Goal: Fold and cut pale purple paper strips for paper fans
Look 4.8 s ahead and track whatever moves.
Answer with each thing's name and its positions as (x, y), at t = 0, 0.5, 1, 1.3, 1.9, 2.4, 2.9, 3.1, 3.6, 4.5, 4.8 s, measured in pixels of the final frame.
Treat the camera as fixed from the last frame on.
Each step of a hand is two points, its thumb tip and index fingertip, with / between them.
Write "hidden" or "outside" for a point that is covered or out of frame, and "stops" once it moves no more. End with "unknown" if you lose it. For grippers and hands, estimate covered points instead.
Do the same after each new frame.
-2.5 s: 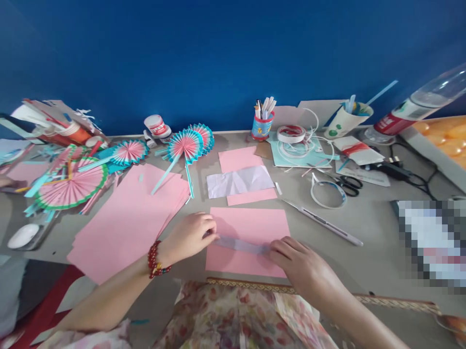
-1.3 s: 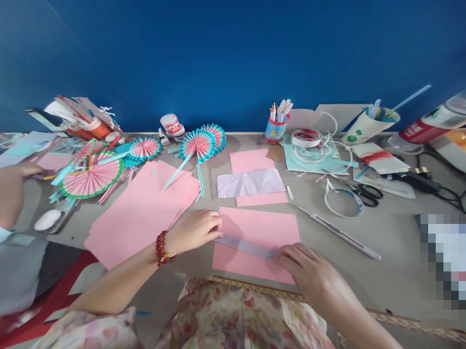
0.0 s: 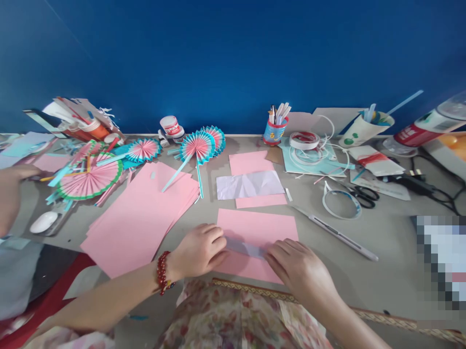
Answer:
pleated pale purple paper strip: (246, 248) (247, 249) (244, 247) (236, 245) (234, 245) (235, 238) (263, 251) (262, 252) (236, 177) (240, 174) (240, 174)
wide pale purple paper sheet: (250, 185) (250, 185) (250, 185) (250, 185) (250, 185) (250, 185) (250, 185) (250, 185) (267, 170) (270, 229) (255, 226)
thin pale purple paper offcut: hidden hidden hidden hidden hidden (276, 276) (251, 166) (245, 141) stops
left hand: (226, 250)/(219, 251) (227, 239)/(226, 242) (224, 239)/(224, 244) (227, 238)/(224, 242) (216, 237)/(216, 239) (213, 237)/(219, 217) (220, 243)/(237, 242) (221, 242)/(233, 242) (191, 193)/(201, 187) (236, 227)/(243, 229) (229, 235)/(233, 236)
right hand: (269, 252)/(268, 258) (263, 247)/(258, 249) (253, 246)/(248, 247) (242, 242)/(239, 243) (241, 242)/(240, 246) (250, 232)/(249, 237) unknown

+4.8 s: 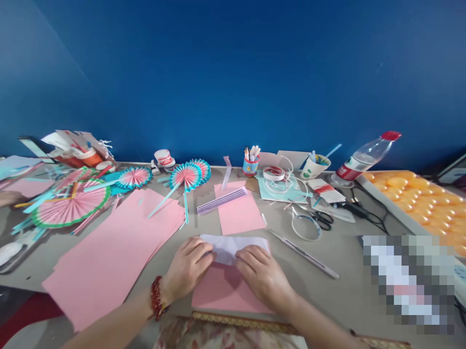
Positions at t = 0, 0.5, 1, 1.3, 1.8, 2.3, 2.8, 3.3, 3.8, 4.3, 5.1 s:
left hand: (210, 258)/(214, 261) (202, 266)/(205, 270) (194, 264)/(198, 268) (194, 263)/(199, 266) (199, 262)/(199, 266) (197, 259)/(196, 264) (197, 260)/(195, 263) (195, 261)/(194, 263) (194, 261)/(193, 264) (195, 260)/(192, 264) (194, 260)/(190, 258)
right hand: (240, 269)/(234, 266) (268, 279)/(259, 277) (266, 277)/(259, 274) (264, 271)/(258, 271) (268, 272)/(263, 275) (266, 264)/(267, 272) (265, 263)/(269, 270) stops

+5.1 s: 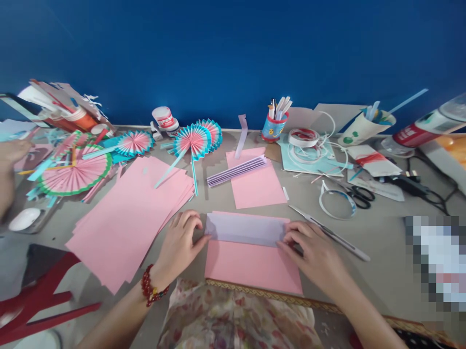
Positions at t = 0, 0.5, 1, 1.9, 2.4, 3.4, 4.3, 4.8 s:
left hand: (205, 233)/(200, 232) (206, 233)/(201, 230) (205, 232)/(201, 230) (207, 238)/(232, 239) (210, 241)/(237, 240) (253, 297)/(254, 242) (251, 306)/(253, 244) (250, 306)/(254, 244)
right hand: (283, 239)/(288, 246) (282, 240)/(287, 246) (282, 240)/(288, 247) (286, 242)/(278, 238) (278, 249)/(255, 243) (272, 252)/(255, 243) (310, 264)/(297, 247) (281, 257)/(269, 242)

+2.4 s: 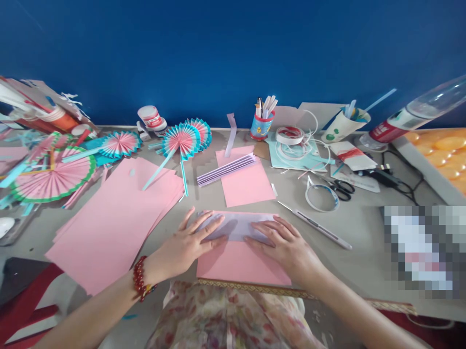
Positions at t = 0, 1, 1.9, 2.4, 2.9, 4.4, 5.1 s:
wide pale purple paper sheet: (237, 227) (235, 226) (237, 227) (238, 225) (237, 226) (233, 224) (232, 216)
left hand: (201, 241)/(228, 238) (245, 293)/(244, 239) (242, 302)/(244, 241) (242, 302)/(244, 241) (243, 302)/(245, 241) (231, 270)/(237, 240) (230, 237)/(226, 254)
right hand: (268, 244)/(246, 240) (263, 247)/(246, 240) (297, 256)/(285, 241) (271, 252)/(259, 238) (280, 241)/(273, 236) (247, 242)/(250, 243) (241, 257)/(241, 259)

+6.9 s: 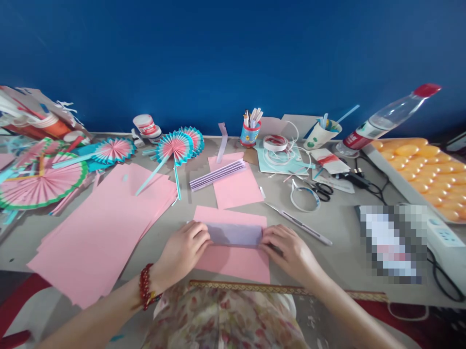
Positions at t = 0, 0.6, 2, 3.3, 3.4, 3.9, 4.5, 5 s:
left hand: (208, 237)/(208, 244) (208, 230)/(204, 235) (208, 233)/(204, 236) (208, 234)/(204, 237) (208, 234)/(204, 237) (207, 234)/(204, 238) (208, 234)/(205, 237) (198, 234)/(195, 238)
right hand: (263, 243)/(262, 247) (259, 234)/(266, 238) (259, 235)/(266, 239) (258, 237)/(264, 239) (258, 237)/(264, 239) (259, 237)/(263, 240) (261, 236)/(253, 232) (250, 246)/(234, 245)

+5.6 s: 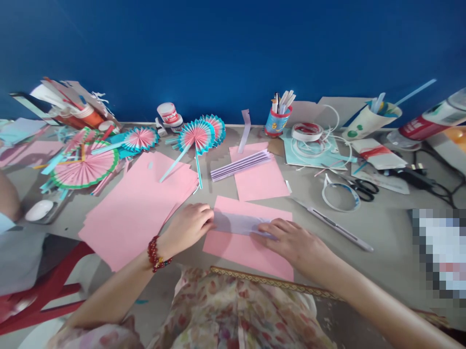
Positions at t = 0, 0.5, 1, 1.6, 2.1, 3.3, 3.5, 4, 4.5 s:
wide pale purple paper sheet: (242, 224) (242, 224) (243, 224) (245, 225) (245, 224) (247, 226) (246, 224) (238, 221) (257, 216)
left hand: (213, 222)/(209, 225) (210, 224)/(209, 223) (204, 224)/(208, 223) (238, 276)/(242, 228) (237, 288)/(242, 232) (241, 288)/(240, 228) (240, 288)/(238, 227) (240, 249)/(247, 238) (234, 216)/(239, 218)
right hand: (275, 239)/(256, 238) (272, 239)/(256, 239) (272, 239)/(256, 240) (269, 242)/(256, 240) (269, 243)/(255, 239) (298, 250)/(287, 239) (266, 242)/(261, 238) (255, 237)/(254, 242) (275, 258)/(256, 247)

